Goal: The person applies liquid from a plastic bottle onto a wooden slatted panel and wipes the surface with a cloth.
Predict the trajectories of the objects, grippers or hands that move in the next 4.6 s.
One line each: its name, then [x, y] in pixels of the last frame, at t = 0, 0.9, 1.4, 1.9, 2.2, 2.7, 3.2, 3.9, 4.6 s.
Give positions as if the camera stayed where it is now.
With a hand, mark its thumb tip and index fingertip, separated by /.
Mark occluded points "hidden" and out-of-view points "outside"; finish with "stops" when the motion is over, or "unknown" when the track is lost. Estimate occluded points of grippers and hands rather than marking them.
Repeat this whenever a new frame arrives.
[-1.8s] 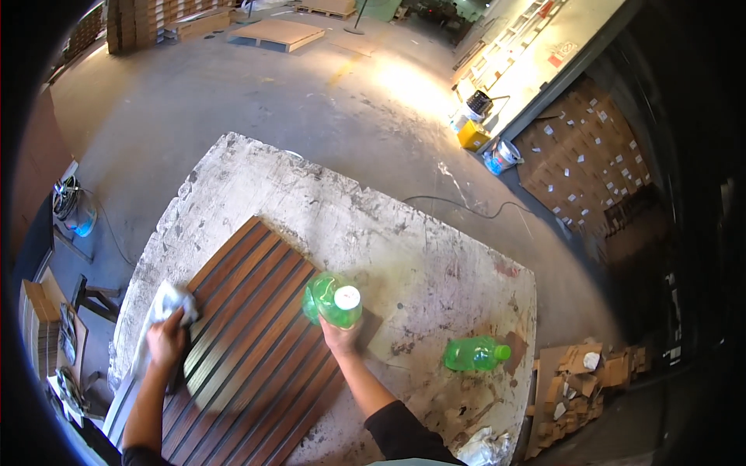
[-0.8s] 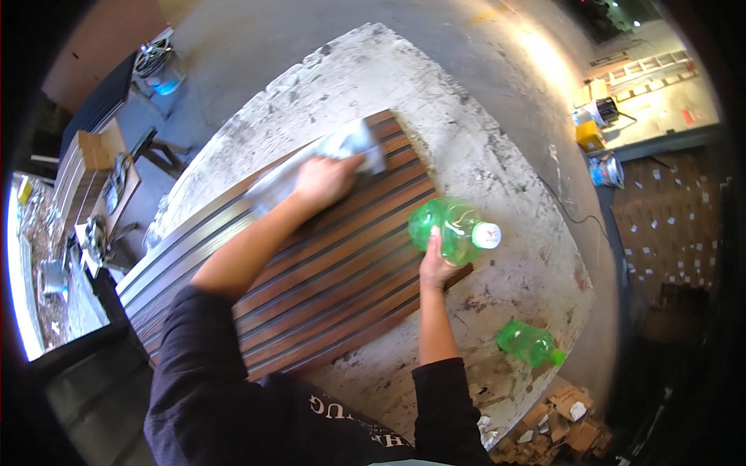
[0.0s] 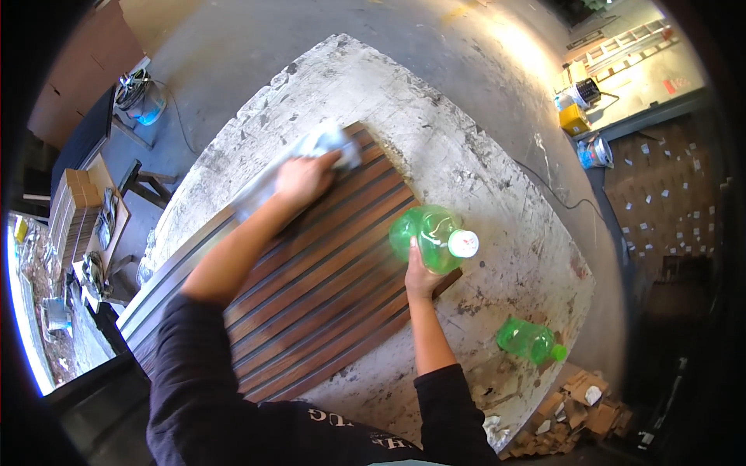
white-grey wiping cloth: [298, 161] [169, 272] [184, 306] [282, 220] [195, 356] [242, 310] [286, 247] [308, 215] [267, 367]
green plastic bottle with white cap: [431, 239] [436, 231] [448, 227] [442, 217] [437, 222] [437, 210] [428, 195] [420, 197] [330, 339]
left hand: [327, 171]/[337, 156] [187, 281]/[186, 259] [204, 316]/[203, 295] [320, 220]/[322, 208] [211, 370]/[215, 351] [263, 325]/[268, 307] [320, 247]/[325, 231] [346, 220]/[358, 201] [237, 346]/[249, 328]
right hand: [411, 241]/[441, 229] [413, 235]/[438, 223] [426, 230]/[445, 221] [421, 221]/[440, 211] [414, 223]/[435, 215] [416, 211]/[434, 203] [407, 198]/[425, 189] [399, 201]/[425, 189] [341, 352]/[332, 323]

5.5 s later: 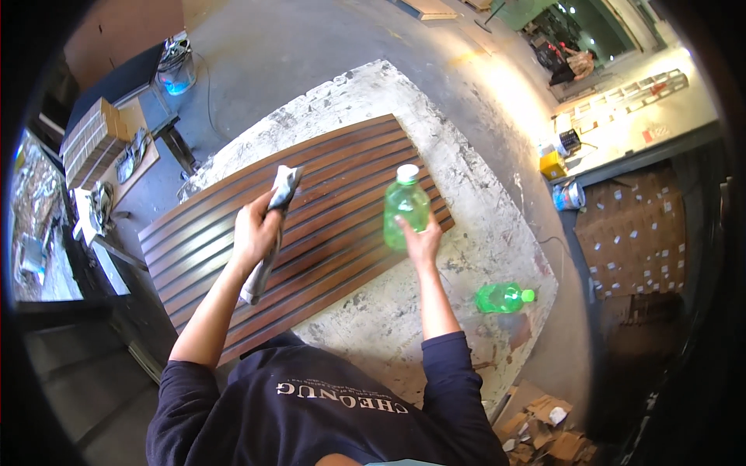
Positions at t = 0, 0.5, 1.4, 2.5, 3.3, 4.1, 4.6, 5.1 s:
white-grey wiping cloth: [273, 227] [358, 167] [269, 243] [336, 214] [280, 259] [309, 291] [312, 281] [278, 216]
green plastic bottle with white cap: [407, 210] [424, 222] [422, 233] [433, 214] [437, 214] [353, 313] [358, 305] [414, 218]
left hand: [274, 211]/[284, 193] [379, 174]/[390, 161] [272, 255]/[290, 238] [347, 226]/[361, 217] [285, 276]/[303, 259] [298, 274]/[316, 271] [297, 264]/[320, 263] [288, 232]/[283, 209]
right hand: [396, 218]/[413, 202] [409, 222]/[431, 216] [409, 235]/[422, 228] [414, 215]/[432, 211] [422, 216]/[435, 213] [353, 325]/[363, 303] [364, 314]/[371, 297] [403, 224]/[417, 214]

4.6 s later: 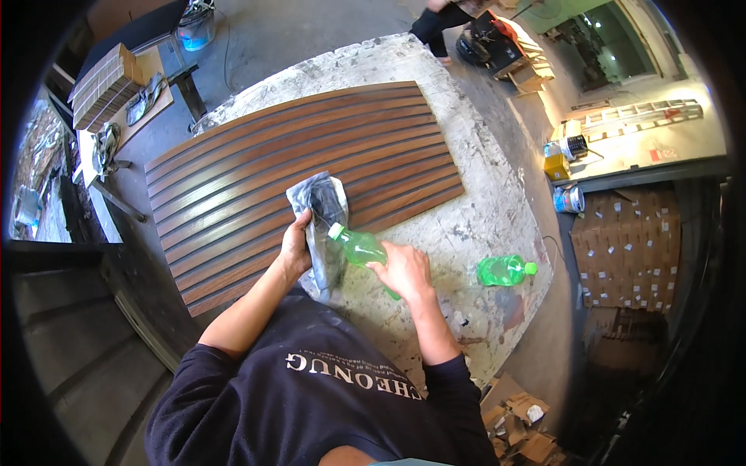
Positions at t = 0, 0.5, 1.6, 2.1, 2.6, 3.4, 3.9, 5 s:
white-grey wiping cloth: [321, 227] [301, 151] [340, 182] [292, 215] [298, 210] [309, 196] [309, 228] [306, 231]
green plastic bottle with white cap: [366, 254] [430, 176] [419, 185] [419, 187] [416, 187] [425, 186] [428, 189] [454, 164]
left hand: [308, 208]/[331, 211] [308, 169]/[306, 145] [356, 193]/[368, 178] [308, 220]/[317, 199] [316, 217]/[322, 196] [311, 204]/[330, 185] [309, 232]/[334, 221] [307, 236]/[327, 223]
right hand: [371, 264]/[380, 248] [420, 179]/[433, 173] [408, 186]/[424, 184] [407, 190]/[424, 186] [406, 187]/[424, 185] [412, 184]/[431, 181] [414, 187]/[436, 185] [443, 165]/[457, 163]

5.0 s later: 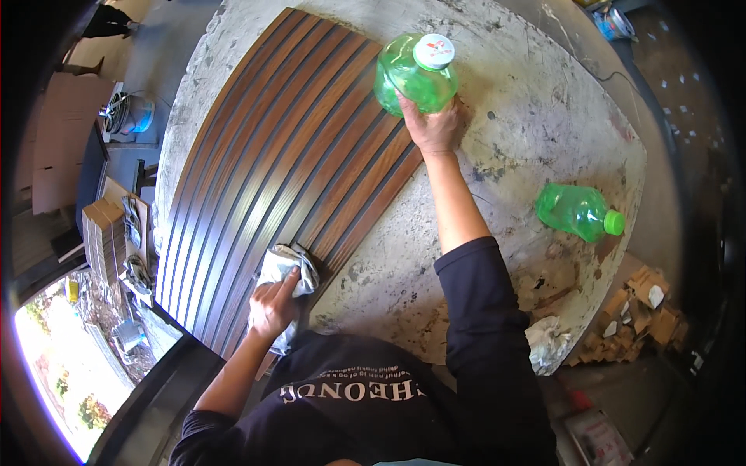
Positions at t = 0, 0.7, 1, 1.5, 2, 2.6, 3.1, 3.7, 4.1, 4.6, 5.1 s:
white-grey wiping cloth: [283, 285] [296, 260] [337, 193] [342, 178] [307, 240] [293, 272] [269, 332] [312, 288] [274, 316] [252, 351] [285, 242]
green plastic bottle with white cap: [415, 76] [411, 82] [418, 84] [408, 70] [406, 75] [413, 76] [434, 64] [322, 162] [323, 164] [341, 99] [321, 103]
left hand: [291, 285]/[299, 262] [303, 262]/[317, 240] [352, 201]/[361, 176] [354, 178]/[367, 154] [311, 242]/[327, 216] [305, 275]/[313, 254] [283, 341]/[283, 320] [335, 285]/[330, 259] [284, 314]/[284, 294] [263, 353]/[258, 334] [298, 226]/[299, 202]
right hand: [394, 91]/[421, 69] [394, 97]/[421, 77] [401, 101]/[423, 82] [387, 92]/[413, 69] [389, 94]/[418, 68] [391, 97]/[420, 71] [411, 77]/[437, 58] [310, 181]/[320, 151] [309, 183]/[318, 153] [324, 119]/[341, 93] [306, 125]/[321, 95]

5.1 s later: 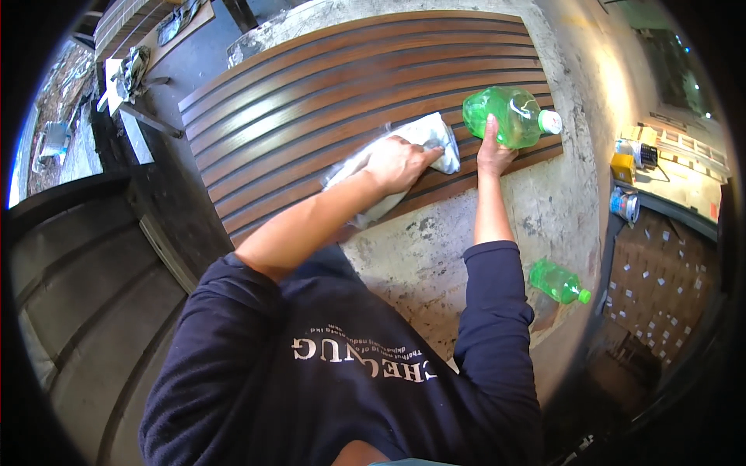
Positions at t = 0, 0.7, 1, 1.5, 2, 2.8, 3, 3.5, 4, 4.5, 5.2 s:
white-grey wiping cloth: [393, 161] [373, 174] [240, 215] [263, 194] [253, 231] [347, 193] [256, 239] [270, 232] [301, 203] [382, 164] [298, 217]
green plastic bottle with white cap: [508, 116] [511, 124] [495, 158] [434, 218] [451, 204] [448, 191] [453, 195] [474, 189] [497, 159] [497, 161] [493, 174]
left hand: [420, 161]/[440, 148] [393, 180]/[413, 165] [246, 224]/[249, 193] [279, 202]/[296, 176] [263, 240]/[280, 217] [359, 206]/[378, 191] [267, 248]/[287, 229] [288, 240]/[305, 220] [316, 205]/[334, 184] [406, 166]/[425, 152] [307, 222]/[327, 208]
right hand: [490, 116]/[508, 111] [492, 124]/[511, 119] [481, 162]/[500, 148] [453, 230]/[451, 201] [468, 211]/[453, 187] [458, 199]/[453, 177] [459, 204]/[460, 180] [470, 199]/[490, 180] [485, 164]/[507, 158] [482, 165]/[503, 159] [478, 174]/[497, 173]

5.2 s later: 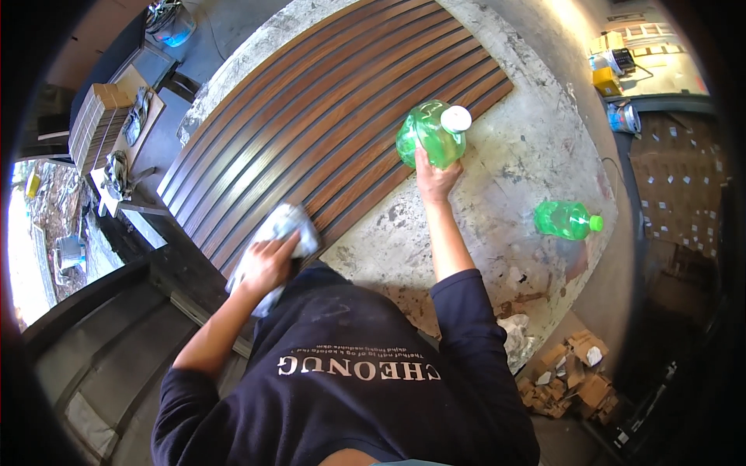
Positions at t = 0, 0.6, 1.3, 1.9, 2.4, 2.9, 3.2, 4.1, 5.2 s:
white-grey wiping cloth: [275, 250] [266, 243] [279, 216] [261, 250] [324, 215] [305, 236] [336, 180] [225, 218] [223, 138]
left hand: [285, 252]/[296, 233] [275, 243]/[284, 218] [294, 211]/[310, 192] [270, 266]/[276, 239] [334, 194]/[347, 176] [308, 215]/[325, 199] [341, 156]/[354, 143] [201, 187]/[200, 175] [221, 125]/[213, 101]

